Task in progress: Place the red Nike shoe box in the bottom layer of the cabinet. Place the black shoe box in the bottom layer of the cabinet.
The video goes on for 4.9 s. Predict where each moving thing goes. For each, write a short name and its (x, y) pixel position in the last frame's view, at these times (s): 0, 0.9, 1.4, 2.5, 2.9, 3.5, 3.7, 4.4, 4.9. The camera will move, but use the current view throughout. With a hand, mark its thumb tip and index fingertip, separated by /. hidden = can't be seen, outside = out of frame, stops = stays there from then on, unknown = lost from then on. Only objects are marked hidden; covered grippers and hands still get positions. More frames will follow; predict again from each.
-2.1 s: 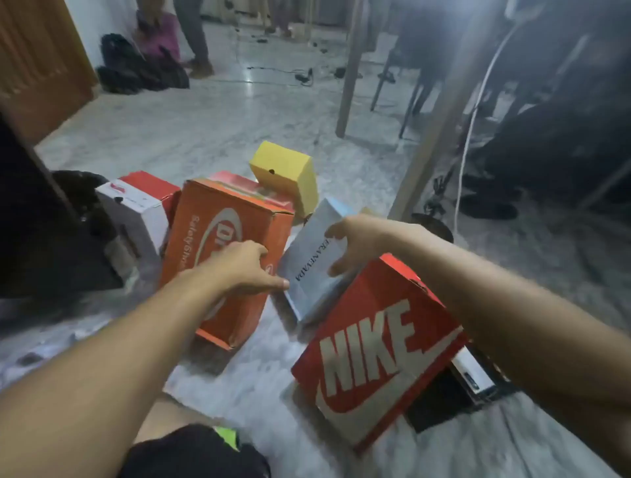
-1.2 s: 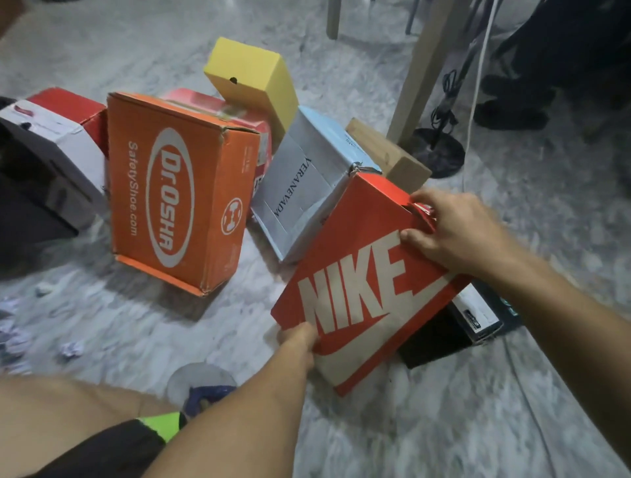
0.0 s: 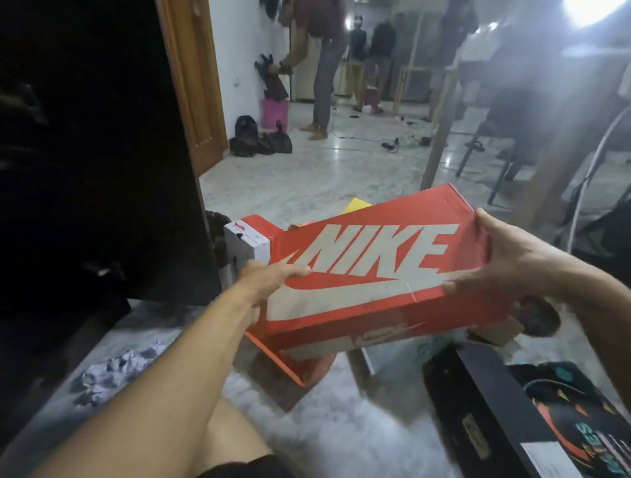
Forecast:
red Nike shoe box: (380, 276) (87, 276) (19, 339) outside outside outside stops
left hand: (315, 268)/(298, 269) (20, 341)/outside outside outside unknown
right hand: (449, 291)/(448, 224) (161, 273)/(178, 219) (91, 319)/(91, 291) (28, 315)/(24, 315) unknown

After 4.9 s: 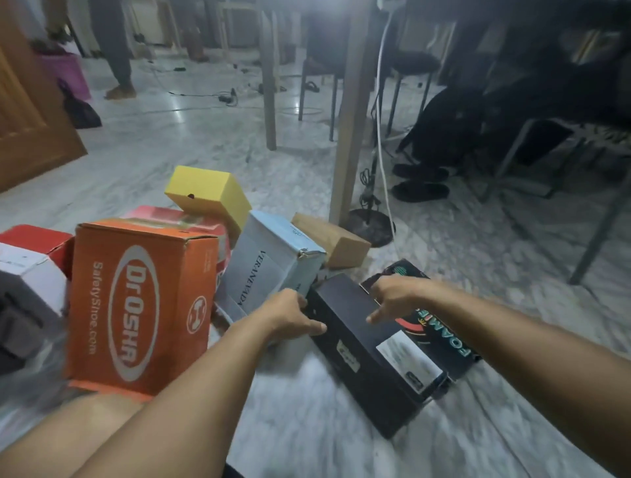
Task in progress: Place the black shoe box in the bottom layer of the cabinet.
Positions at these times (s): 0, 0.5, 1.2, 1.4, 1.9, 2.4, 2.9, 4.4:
black Onitsuka Tiger shoe box: (373, 353) (363, 347) (372, 365) (376, 365) (362, 324) (205, 238) outside outside
left hand: (326, 326)/(304, 309) (331, 331)/(315, 319) (317, 350)/(312, 339) (315, 341)/(312, 333) (282, 301)/(278, 255) (99, 256)/(100, 217) outside unknown
right hand: (367, 324)/(385, 311) (373, 383)/(378, 323) (413, 403)/(436, 346) (420, 399)/(439, 346) (421, 289)/(442, 295) (298, 230)/(321, 190) (74, 291)/(104, 213) outside

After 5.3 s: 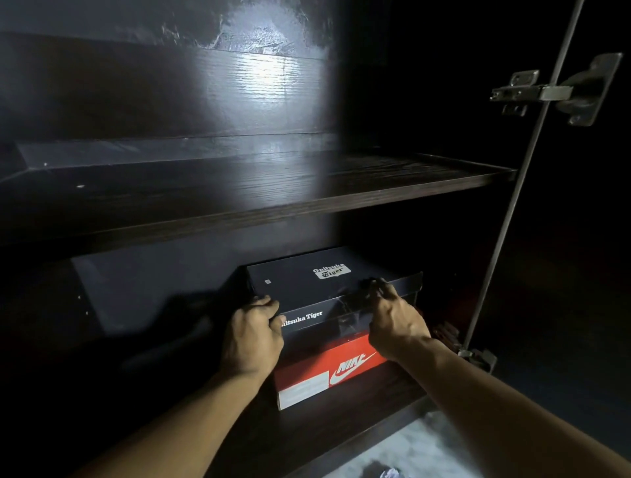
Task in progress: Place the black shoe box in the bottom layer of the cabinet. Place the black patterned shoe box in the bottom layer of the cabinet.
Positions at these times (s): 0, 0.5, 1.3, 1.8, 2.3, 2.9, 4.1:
black Onitsuka Tiger shoe box: (330, 299) (331, 298) (339, 333) stops
right hand: (380, 319)/(371, 278) (386, 333)/(373, 275) unknown

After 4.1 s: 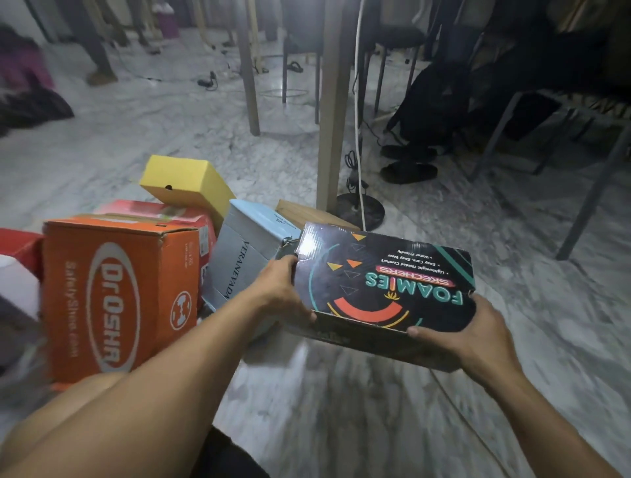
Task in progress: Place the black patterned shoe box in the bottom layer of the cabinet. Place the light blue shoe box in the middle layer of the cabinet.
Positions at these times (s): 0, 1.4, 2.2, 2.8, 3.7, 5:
right hand: (408, 335)/(445, 298) outside outside unknown

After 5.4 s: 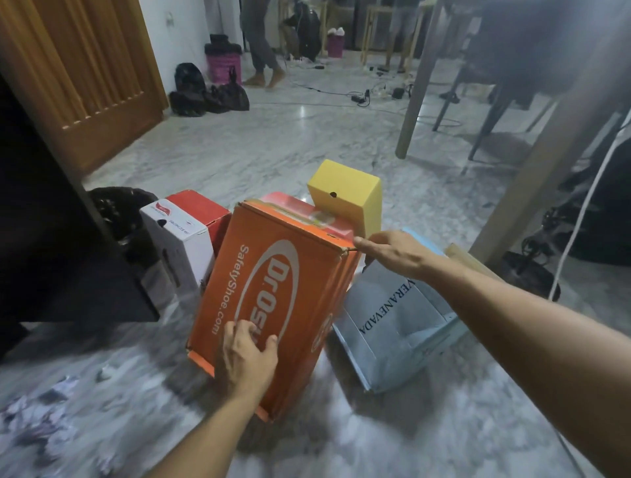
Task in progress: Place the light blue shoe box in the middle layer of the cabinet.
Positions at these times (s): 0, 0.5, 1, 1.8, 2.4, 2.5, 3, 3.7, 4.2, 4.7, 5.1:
light blue Veranevada shoe box: (396, 313) (407, 307) (415, 306) (572, 215) hidden hidden hidden hidden hidden hidden hidden
left hand: (272, 338)/(257, 331) (377, 367)/(358, 356) (399, 373)/(376, 362) (421, 279)/(387, 265) unknown
right hand: (352, 238)/(361, 260) (437, 276)/(452, 254) (453, 290)/(459, 254) (630, 92)/(627, 7) outside unknown

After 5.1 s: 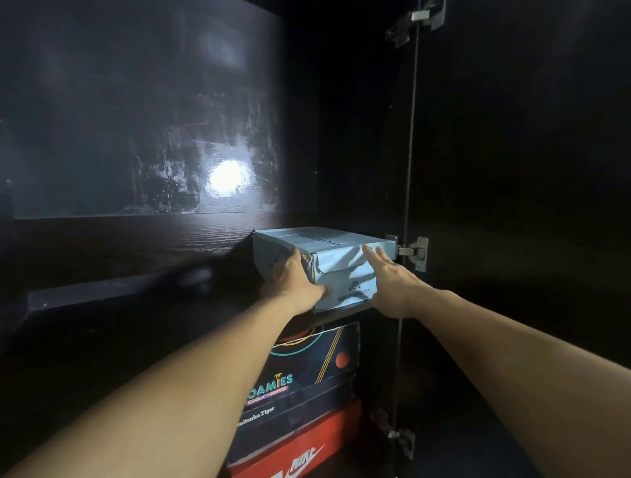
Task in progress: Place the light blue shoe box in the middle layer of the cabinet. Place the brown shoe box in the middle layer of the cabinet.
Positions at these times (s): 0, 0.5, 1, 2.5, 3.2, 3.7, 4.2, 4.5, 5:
light blue Veranevada shoe box: (323, 264) (344, 272) stops
left hand: (330, 287)/(297, 249) (525, 382)/(462, 314) unknown
right hand: (379, 294)/(362, 242) (600, 395)/(580, 363) unknown

